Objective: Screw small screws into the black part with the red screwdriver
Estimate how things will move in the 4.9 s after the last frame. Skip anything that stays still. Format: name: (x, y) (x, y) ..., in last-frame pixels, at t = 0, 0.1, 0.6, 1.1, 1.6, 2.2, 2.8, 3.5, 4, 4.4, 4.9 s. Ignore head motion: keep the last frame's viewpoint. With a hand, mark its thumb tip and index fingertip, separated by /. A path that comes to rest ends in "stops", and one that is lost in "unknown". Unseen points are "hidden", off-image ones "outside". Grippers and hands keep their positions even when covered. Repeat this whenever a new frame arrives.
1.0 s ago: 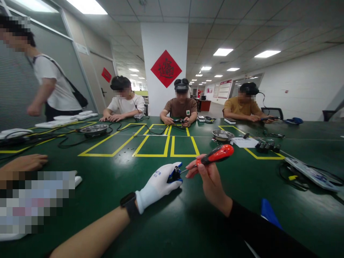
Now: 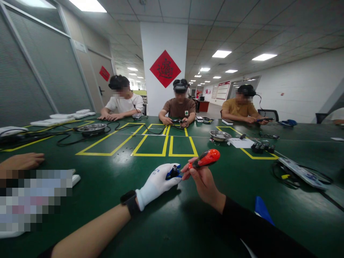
red and black screwdriver: (201, 161) (200, 161) (200, 155) (202, 155) (201, 155) (200, 154) (200, 154) (199, 154) (202, 157) (202, 155) (200, 153)
right hand: (191, 168)/(188, 164) (191, 169)/(188, 164) (194, 161)/(193, 154) (191, 162)/(194, 159) (193, 161)/(194, 157) (194, 159)/(193, 155) (196, 159)/(194, 155) (192, 161)/(193, 155) (194, 163)/(195, 154) (194, 160)/(195, 156) (197, 159)/(194, 152)

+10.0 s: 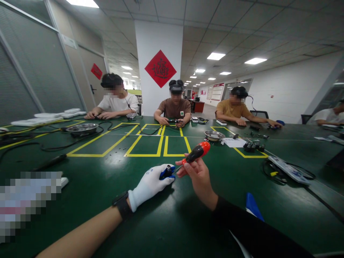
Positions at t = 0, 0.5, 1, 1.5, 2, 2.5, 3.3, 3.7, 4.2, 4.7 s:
right hand: (185, 163)/(186, 156) (189, 161)/(187, 153) (188, 164)/(188, 155) (184, 163)/(187, 160) (186, 162)/(186, 158) (182, 169)/(179, 158) (184, 167)/(182, 157) (184, 167)/(182, 157) (185, 167)/(182, 157) (183, 167)/(184, 164)

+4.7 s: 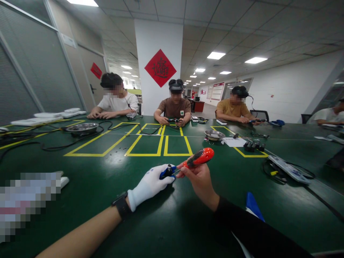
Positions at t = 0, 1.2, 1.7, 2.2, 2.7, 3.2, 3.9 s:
red and black screwdriver: (195, 161) (195, 155) (193, 155) (191, 152) (194, 153) (191, 154) (197, 153)
left hand: (174, 177)/(176, 172) (174, 177)/(176, 169) (174, 176)/(176, 169) (174, 177)/(176, 169) (174, 177)/(177, 170) (174, 177)/(177, 168) (174, 180)/(172, 160)
right hand: (183, 167)/(185, 163) (185, 162)/(186, 159) (187, 162)/(188, 157) (187, 161)/(186, 154) (192, 160)/(188, 152) (189, 160)/(188, 154) (199, 153)/(197, 157)

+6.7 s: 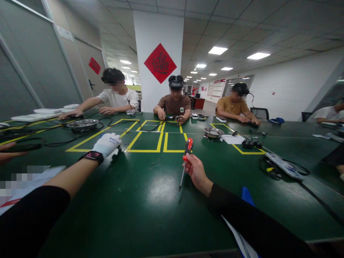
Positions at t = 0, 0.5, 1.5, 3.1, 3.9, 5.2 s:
red and black screwdriver: (187, 156) (187, 154) (196, 157) (193, 158) (185, 159) (188, 156)
black cylindrical part: (117, 142) (121, 136) (172, 171) (170, 175) stops
left hand: (117, 146)/(119, 147) (129, 140)/(125, 139) (174, 176)/(176, 165) (131, 133)/(126, 137) (155, 157)/(152, 149) (161, 162)/(162, 153)
right hand: (187, 154)/(186, 159) (188, 154)/(185, 158) (198, 154)/(195, 158) (194, 153)/(193, 158) (185, 156)/(181, 156) (192, 152)/(185, 153)

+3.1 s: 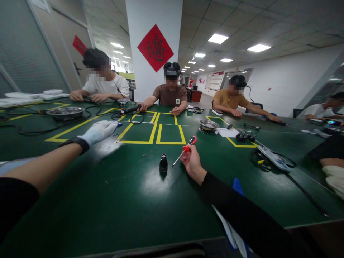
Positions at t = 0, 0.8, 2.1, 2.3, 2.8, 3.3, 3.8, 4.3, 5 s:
red and black screwdriver: (187, 149) (178, 150) (182, 147) (182, 148) (175, 157) (169, 166) stops
left hand: (120, 121)/(115, 127) (146, 148)/(144, 140) (153, 153)/(154, 143) (151, 150)/(153, 148) (145, 145)/(151, 145) (156, 165)/(161, 163) (158, 170)/(163, 169) (165, 170)/(165, 143) (166, 171)/(164, 164)
right hand: (188, 144)/(186, 149) (178, 147)/(173, 148) (185, 143)/(178, 144) (186, 143)/(178, 145) (175, 160)/(168, 154) (165, 163)/(158, 161) (161, 168)/(157, 167) (173, 152)/(170, 153) (166, 164)/(161, 165)

